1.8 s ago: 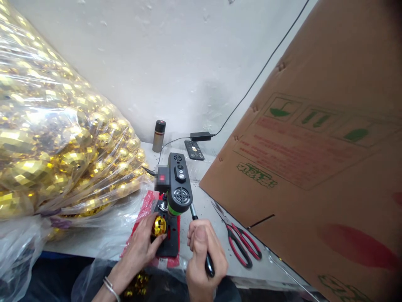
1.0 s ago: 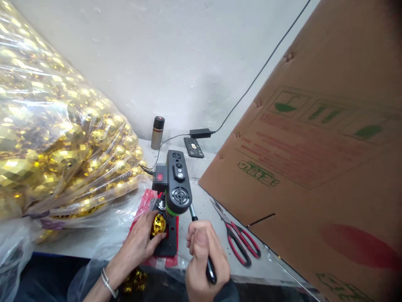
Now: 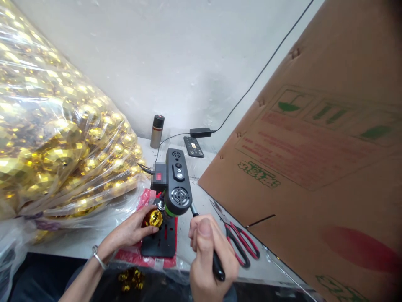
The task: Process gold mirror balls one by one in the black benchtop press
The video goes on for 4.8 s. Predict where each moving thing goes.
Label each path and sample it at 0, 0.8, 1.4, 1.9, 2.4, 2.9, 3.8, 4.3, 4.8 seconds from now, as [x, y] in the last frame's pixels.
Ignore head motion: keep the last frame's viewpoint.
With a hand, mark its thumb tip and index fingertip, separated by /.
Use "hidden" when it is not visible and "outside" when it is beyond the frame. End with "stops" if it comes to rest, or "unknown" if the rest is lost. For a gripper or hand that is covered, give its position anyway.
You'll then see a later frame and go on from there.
gold mirror ball: [155, 219] [163, 227] [164, 226] [163, 226] [164, 226] [164, 226] [164, 226] [157, 244] hidden
black-handled press lever: [209, 247] [206, 249] [195, 256] [194, 254] [194, 254] [189, 252] [183, 250] [204, 250] [195, 253]
left hand: [157, 226]/[159, 208] [168, 233]/[164, 221] [167, 233]/[164, 220] [166, 233]/[164, 220] [166, 233]/[164, 222] [166, 234]/[164, 221] [167, 233]/[164, 220] [162, 260]/[159, 229] [118, 189]/[122, 194]
right hand: [201, 223]/[190, 250] [198, 228]/[189, 252] [194, 246]/[180, 263] [196, 249]/[180, 263] [195, 251]/[179, 263] unknown

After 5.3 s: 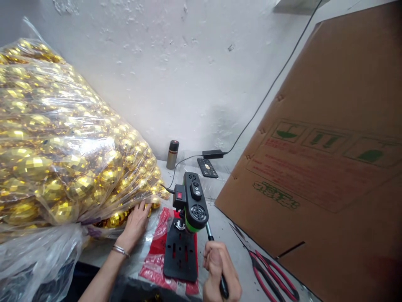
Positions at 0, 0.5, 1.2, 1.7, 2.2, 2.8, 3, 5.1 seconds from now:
gold mirror ball: hidden [167, 236] [178, 243] [181, 247] [182, 247] [183, 248] [183, 248] hidden
left hand: [144, 217]/[151, 205] [164, 221]/[170, 229] [180, 253]/[179, 233] [185, 255]/[182, 239] [185, 256]/[183, 240] [186, 256]/[184, 241] [185, 256]/[184, 240] [160, 213]/[161, 202]
right hand: [213, 248]/[204, 266] [214, 247]/[205, 264] [215, 250]/[205, 263] [215, 253]/[205, 269] [213, 263]/[201, 275] [215, 265]/[201, 274] [214, 264]/[201, 274] [215, 253]/[203, 273]

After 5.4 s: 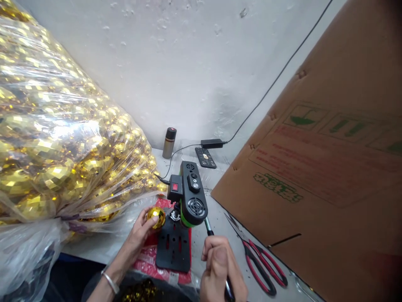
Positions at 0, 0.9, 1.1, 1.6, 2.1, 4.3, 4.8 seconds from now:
gold mirror ball: [156, 218] [176, 238] [175, 238] [176, 240] [177, 240] hidden hidden
gold mirror ball: hidden hidden hidden hidden hidden [111, 208] [144, 227]
black-handled press lever: [219, 264] [221, 262] [220, 262] [211, 259] [210, 259] hidden [215, 264]
left hand: [157, 214]/[156, 208] [178, 246]/[177, 230] [178, 246]/[178, 230] [178, 249]/[178, 231] [178, 250]/[179, 231] [111, 212]/[108, 202] [149, 224]/[145, 214]
right hand: [218, 244]/[205, 268] [218, 243]/[204, 265] [215, 247]/[203, 273] [214, 260]/[198, 275] [214, 265]/[198, 277] unknown

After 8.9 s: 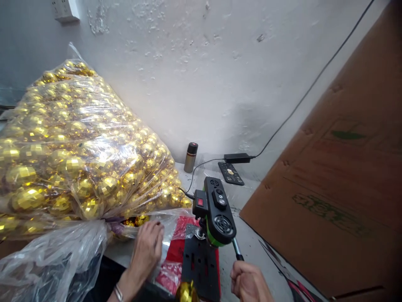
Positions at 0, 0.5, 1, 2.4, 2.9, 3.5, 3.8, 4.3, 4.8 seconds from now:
gold mirror ball: hidden hidden [173, 231] [189, 251] [196, 253] [200, 261] [201, 261] [201, 260] [187, 259]
black-handled press lever: hidden hidden [254, 284] [257, 290] [263, 285] [260, 287] [254, 286] stops
left hand: [162, 235]/[166, 228] [179, 206]/[178, 197] [173, 220]/[176, 224] [195, 261]/[191, 239] [199, 266]/[197, 243] [202, 273]/[202, 253] [202, 273]/[203, 254] [206, 276]/[203, 253] [197, 269]/[187, 245]

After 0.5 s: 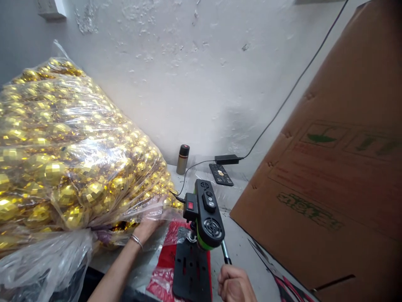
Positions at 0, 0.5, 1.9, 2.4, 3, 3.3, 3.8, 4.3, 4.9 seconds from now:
gold mirror ball: hidden [164, 235] [181, 255] [187, 256] [192, 264] [193, 264] [193, 263] [178, 263] [160, 291]
left hand: [171, 209]/[169, 199] [164, 223]/[167, 227] [186, 264]/[182, 242] [191, 269]/[189, 245] [194, 276]/[194, 255] [193, 276]/[194, 256] [197, 279]/[195, 256] [188, 272]/[179, 249] [156, 275]/[161, 269]

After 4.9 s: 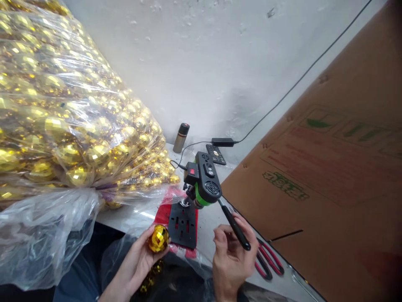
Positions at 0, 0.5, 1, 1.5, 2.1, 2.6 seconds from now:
gold mirror ball: [158, 238] [156, 257] [158, 269] [164, 279] [159, 278] [156, 275]
left hand: [155, 228]/[159, 224] [152, 242]/[156, 242] [153, 250]/[161, 255] [152, 252]/[166, 256] [153, 255]/[166, 255] [154, 259]/[169, 263]
right hand: [215, 226]/[226, 220] [169, 266]/[166, 258] [171, 279]/[166, 272] [189, 289]/[172, 270] [188, 291]/[170, 273] [192, 297]/[177, 277]

